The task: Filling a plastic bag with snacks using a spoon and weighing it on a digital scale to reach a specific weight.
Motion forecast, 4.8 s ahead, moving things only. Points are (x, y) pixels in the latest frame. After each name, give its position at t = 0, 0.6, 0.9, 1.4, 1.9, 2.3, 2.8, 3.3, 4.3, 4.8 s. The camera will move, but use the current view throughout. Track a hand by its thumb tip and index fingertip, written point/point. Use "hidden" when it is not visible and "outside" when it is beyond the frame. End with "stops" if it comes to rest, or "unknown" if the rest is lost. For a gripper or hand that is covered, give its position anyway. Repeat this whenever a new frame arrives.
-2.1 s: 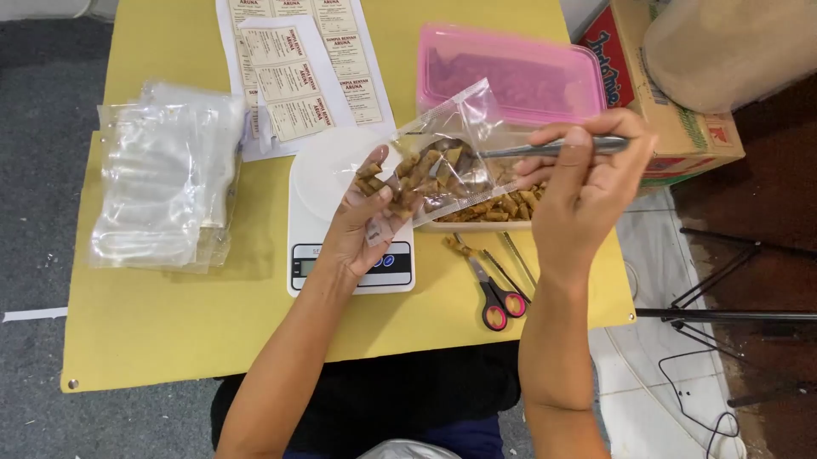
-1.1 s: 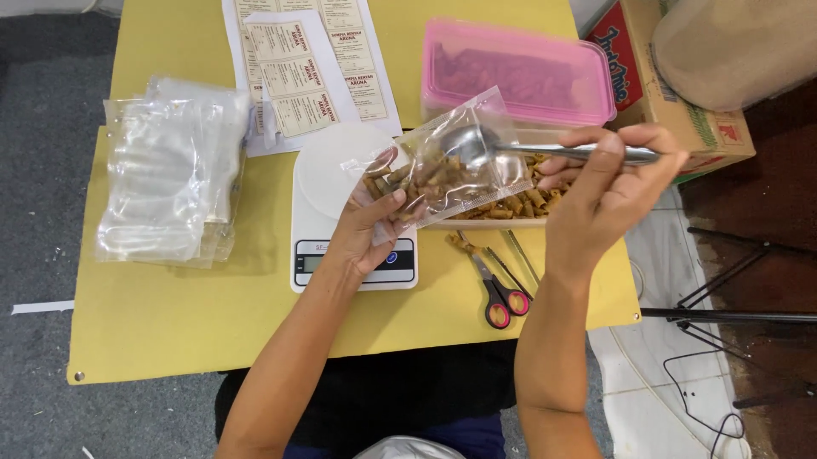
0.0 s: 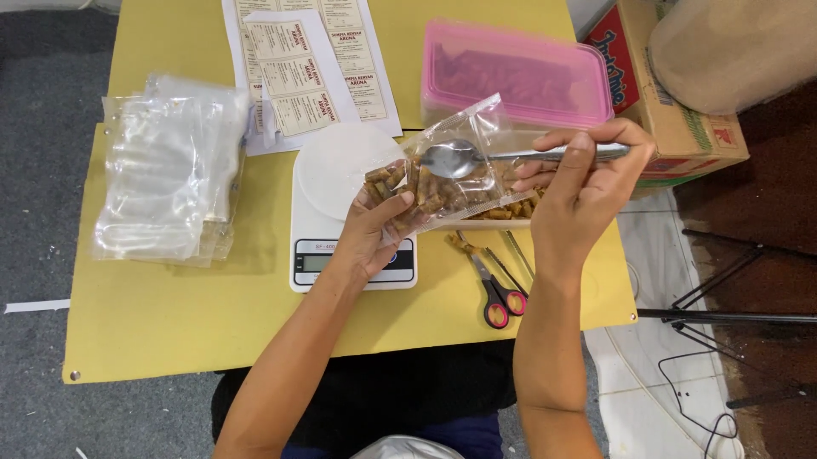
left hand: (411, 198)/(404, 166) (391, 184)/(381, 159) (390, 179)/(384, 160) (390, 188)/(384, 169) (396, 191)/(365, 147) (421, 188)/(413, 141) (489, 217)/(464, 123) (499, 223)/(502, 125) (477, 219)/(478, 148) (476, 217)/(481, 136)
right hand: (589, 133)/(591, 141) (669, 154)/(667, 159) (665, 164)/(665, 167) (649, 162)/(648, 165) (636, 160)/(642, 155) (644, 153)/(648, 147) (635, 154)/(641, 149) (633, 164)/(639, 159) (644, 175)/(651, 171) (695, 181)/(691, 185)

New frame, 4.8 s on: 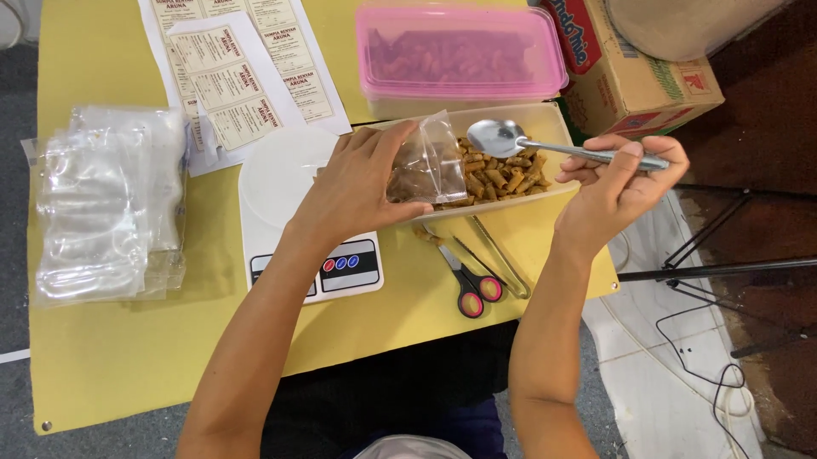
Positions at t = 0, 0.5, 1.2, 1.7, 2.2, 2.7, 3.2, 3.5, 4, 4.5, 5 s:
left hand: (427, 211)/(418, 125) (431, 203)/(414, 119) (418, 197)/(403, 132) (402, 204)/(391, 146) (411, 206)/(400, 146) (406, 206)/(393, 144) (396, 201)/(380, 143) stops
right hand: (641, 144)/(639, 148) (590, 134)/(600, 123) (502, 132)/(501, 123) (559, 126)/(564, 119) (582, 101)/(590, 94) (590, 101)/(600, 93) (520, 122)/(517, 115) (510, 129)/(508, 120) (499, 135)/(499, 127) (518, 132)/(522, 125) (579, 115)/(593, 108)

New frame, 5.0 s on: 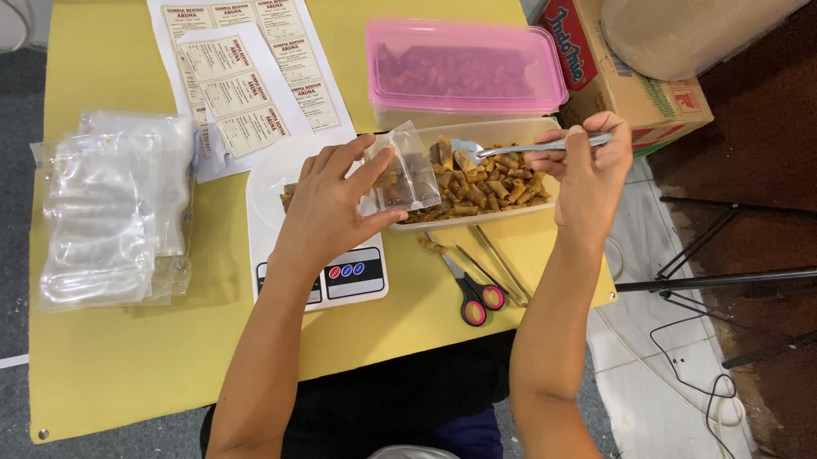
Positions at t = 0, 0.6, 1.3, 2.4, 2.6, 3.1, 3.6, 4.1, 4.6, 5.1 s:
left hand: (402, 214)/(392, 156) (409, 217)/(398, 154) (410, 214)/(396, 152) (392, 204)/(374, 142) (392, 204)/(374, 141) (396, 204)/(375, 145) (407, 210)/(397, 161) (411, 215)/(398, 156) (403, 209)/(387, 146) (407, 206)/(389, 143)
right hand: (581, 130)/(594, 124) (509, 130)/(515, 125) (553, 128)/(564, 124) (488, 137)/(486, 137) (490, 139)/(489, 137) (541, 132)/(544, 123) (579, 114)/(589, 105) (533, 113)/(538, 101) (563, 98)/(567, 104) (560, 101)/(568, 105)

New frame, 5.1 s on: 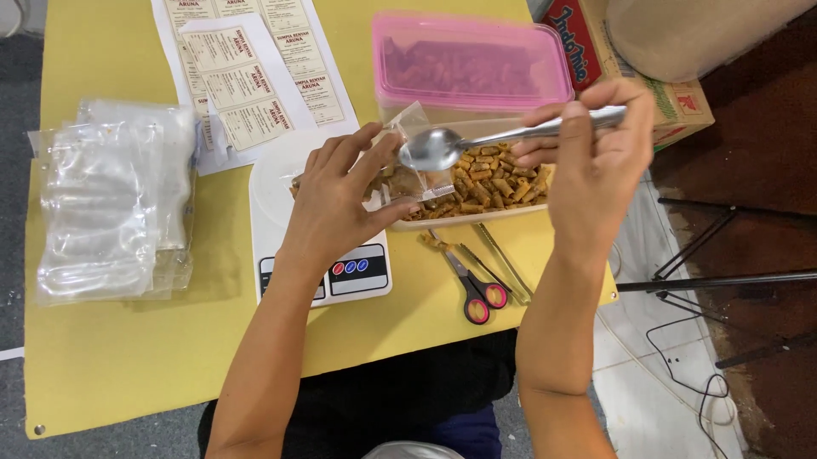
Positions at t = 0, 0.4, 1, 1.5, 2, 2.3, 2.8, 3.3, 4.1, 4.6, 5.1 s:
left hand: (415, 203)/(398, 138) (423, 204)/(405, 138) (418, 200)/(394, 131) (368, 172)/(331, 96) (236, 155)/(319, 94) (335, 172)/(353, 100) (410, 205)/(379, 124) (410, 207)/(395, 143) (416, 208)/(399, 146) (408, 201)/(392, 139) (402, 199)/(383, 136)
right hand: (575, 99)/(584, 103) (537, 120)/(543, 125) (608, 118)/(616, 124) (669, 131)/(679, 133) (564, 130)/(563, 129) (548, 138)/(548, 130) (514, 142)/(512, 132) (589, 134)/(598, 125) (592, 123)/(600, 115) (540, 138)/(537, 130) (521, 139)/(525, 134)

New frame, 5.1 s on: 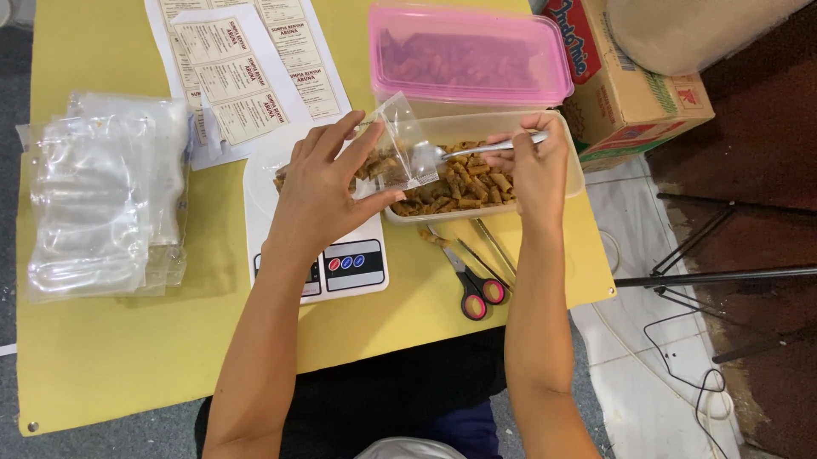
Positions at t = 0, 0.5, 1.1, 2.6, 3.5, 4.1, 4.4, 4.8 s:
left hand: (400, 193)/(380, 128) (401, 195)/(386, 130) (409, 199)/(390, 133) (412, 195)/(391, 125) (409, 186)/(306, 83) (305, 132)/(326, 119) (302, 142)/(320, 132) (352, 186)/(308, 117)
right hand: (520, 132)/(524, 127) (593, 112)/(600, 112) (584, 111)/(594, 106) (506, 221)/(511, 209) (396, 199)/(399, 160) (385, 170)/(362, 172) (381, 165)/(361, 162) (363, 164)/(359, 146)

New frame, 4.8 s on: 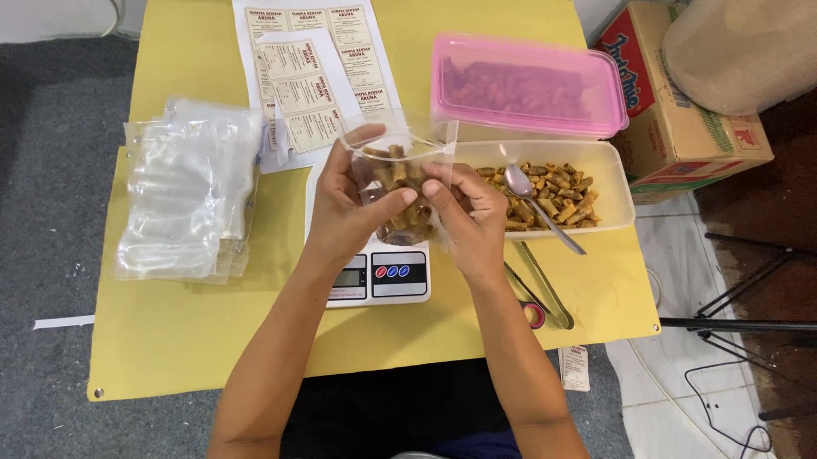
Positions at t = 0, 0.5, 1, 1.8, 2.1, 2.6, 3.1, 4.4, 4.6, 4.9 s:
left hand: (413, 199)/(380, 133) (397, 193)/(374, 135) (405, 199)/(380, 163) (410, 210)/(401, 200) (413, 208)/(405, 188) (394, 183)/(395, 173) (420, 231)/(421, 190) (400, 186)/(400, 169) (383, 180)/(388, 174) (387, 186)/(394, 170)
right hand: (428, 179)/(425, 163) (396, 214)/(413, 178) (395, 215)/(407, 181) (406, 190)/(425, 177) (419, 178)/(429, 159) (414, 182)/(421, 156) (457, 161)/(459, 153) (401, 194)/(407, 172) (414, 186)/(417, 166) (421, 171)/(421, 166)

